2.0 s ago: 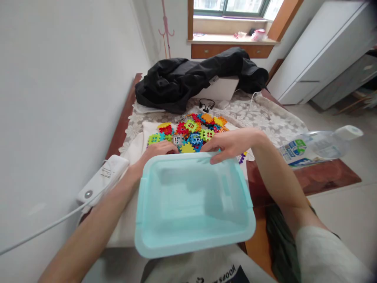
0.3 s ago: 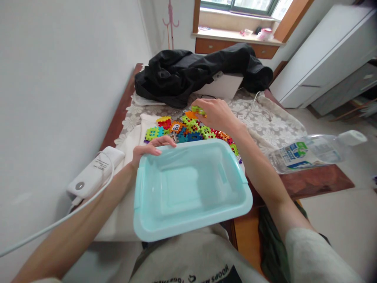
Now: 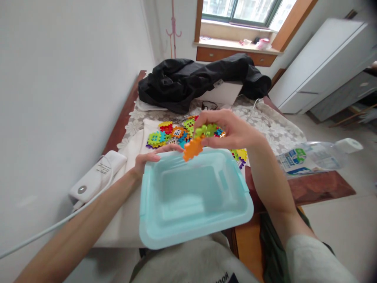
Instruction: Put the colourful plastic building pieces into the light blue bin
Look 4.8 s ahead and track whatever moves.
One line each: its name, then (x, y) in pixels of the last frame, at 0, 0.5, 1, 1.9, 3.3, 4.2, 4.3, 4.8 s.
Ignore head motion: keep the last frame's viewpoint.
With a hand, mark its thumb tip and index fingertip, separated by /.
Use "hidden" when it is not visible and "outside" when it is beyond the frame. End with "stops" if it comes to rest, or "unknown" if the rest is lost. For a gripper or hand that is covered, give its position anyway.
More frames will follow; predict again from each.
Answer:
lime green building piece: (206, 130) (174, 191) stops
orange square building piece: (193, 149) (195, 204) stops
orange square building piece: hidden hidden (208, 118) (216, 199) stops
blue window building piece: hidden hidden (203, 124) (186, 182) stops
red window building piece: hidden hidden hidden hidden (197, 122) (196, 177) stops
grey window building piece: hidden hidden hidden hidden (201, 134) (208, 175) stops
left hand: (159, 158)/(181, 150) (163, 156)/(175, 151) stops
right hand: (196, 143)/(189, 136) (199, 135)/(195, 117) (208, 119)/(198, 118) (201, 135)/(193, 126) (196, 128)/(189, 124) (194, 133)/(190, 127) (191, 139)/(187, 120) (196, 138)/(189, 130)

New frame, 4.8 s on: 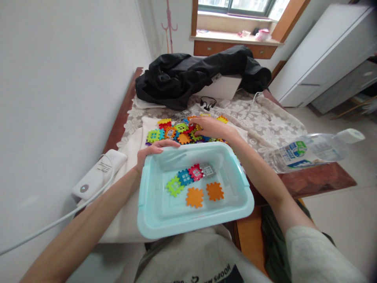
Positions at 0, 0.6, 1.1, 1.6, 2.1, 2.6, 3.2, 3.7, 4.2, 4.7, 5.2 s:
dark blue window building piece: hidden hidden (205, 136) (209, 188) stops
red building pieces: hidden hidden hidden hidden (191, 130) (193, 128) (178, 179) stops
grey square building piece: hidden hidden hidden hidden hidden hidden hidden (194, 126) (203, 129) (199, 127) (198, 124)
right hand: (195, 134)/(188, 127) (196, 136)/(195, 131) (190, 131)/(195, 127) (184, 131)/(181, 125) (194, 133)/(190, 128) (195, 131)/(187, 125) (189, 136)/(182, 121) (193, 133)/(189, 130) (206, 135)/(201, 128) (198, 136)/(193, 128) (194, 134)/(189, 125)

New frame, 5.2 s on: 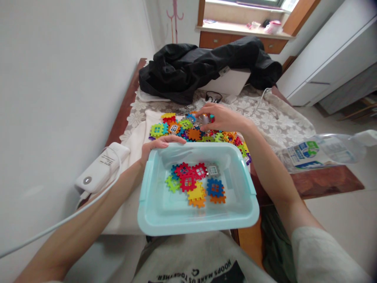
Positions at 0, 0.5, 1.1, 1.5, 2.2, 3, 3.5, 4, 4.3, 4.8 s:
grey square building piece: (203, 119) (193, 200) stops
orange square building piece: (196, 136) (195, 135) (195, 134) (198, 122) (216, 198) stops
grey frame building piece: hidden hidden hidden hidden (203, 145) (200, 171) stops
blue window building piece: hidden hidden hidden hidden hidden (200, 130) (201, 126) (204, 147) (173, 201) (173, 201)
right hand: (199, 130)/(194, 120) (194, 142)/(182, 133) (200, 135)/(195, 131) (199, 125)/(202, 122) (209, 151)/(193, 145) (199, 137)/(191, 126) (202, 131)/(196, 127) (204, 146)/(191, 132) (192, 129)/(188, 116) (196, 130)/(192, 117)

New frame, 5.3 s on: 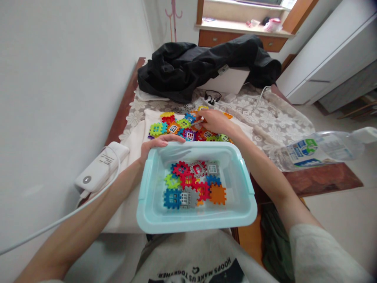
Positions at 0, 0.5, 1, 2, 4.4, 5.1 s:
grey piece with white window: (199, 120) (200, 109) (192, 150) (180, 171) stops
orange square building piece: hidden (209, 109) (207, 160) (201, 171) stops
right hand: (202, 123)/(197, 122) (202, 112)/(195, 108) (196, 159)/(179, 147) (197, 134)/(192, 118) (194, 146)/(182, 138) (206, 127)/(200, 125)

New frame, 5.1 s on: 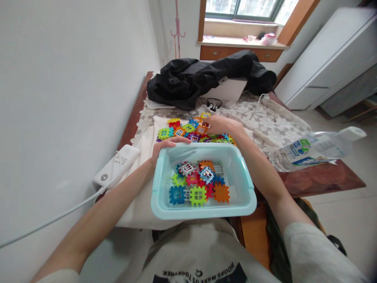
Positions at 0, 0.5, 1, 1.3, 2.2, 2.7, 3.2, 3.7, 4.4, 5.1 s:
orange piece with white window: (205, 126) (207, 124) (198, 171) (179, 190) stops
orange piece with white window: hidden hidden hidden (202, 130) (201, 133) (207, 116) (206, 164) stops
lime green window building piece: hidden hidden hidden hidden hidden (207, 130) (220, 190) stops
purple piece with white window: (194, 139) (194, 139) (194, 139) (194, 139) (194, 139) (194, 139) (194, 139) (194, 139) (198, 136) (194, 129)
right hand: (209, 131)/(204, 129) (213, 122)/(199, 120) (202, 154)/(185, 145) (201, 138)/(196, 127) (200, 140)/(200, 140) (200, 126)/(205, 125) (188, 153)/(189, 154) (199, 146)/(191, 135) (200, 135)/(198, 135) (196, 127)/(190, 127)

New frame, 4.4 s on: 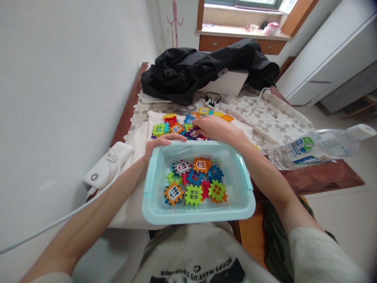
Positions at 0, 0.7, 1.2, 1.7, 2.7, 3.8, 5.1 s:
purple piece with white window: (194, 134) (190, 126) (197, 135) (194, 137) (187, 176) stops
red window building piece: hidden hidden hidden hidden hidden (192, 179) (199, 193)
right hand: (197, 132)/(195, 132) (192, 124)/(187, 123) (198, 145)/(192, 133) (197, 138)/(195, 138) (190, 137)/(184, 130) (192, 153)/(183, 144) (194, 140)/(185, 129)

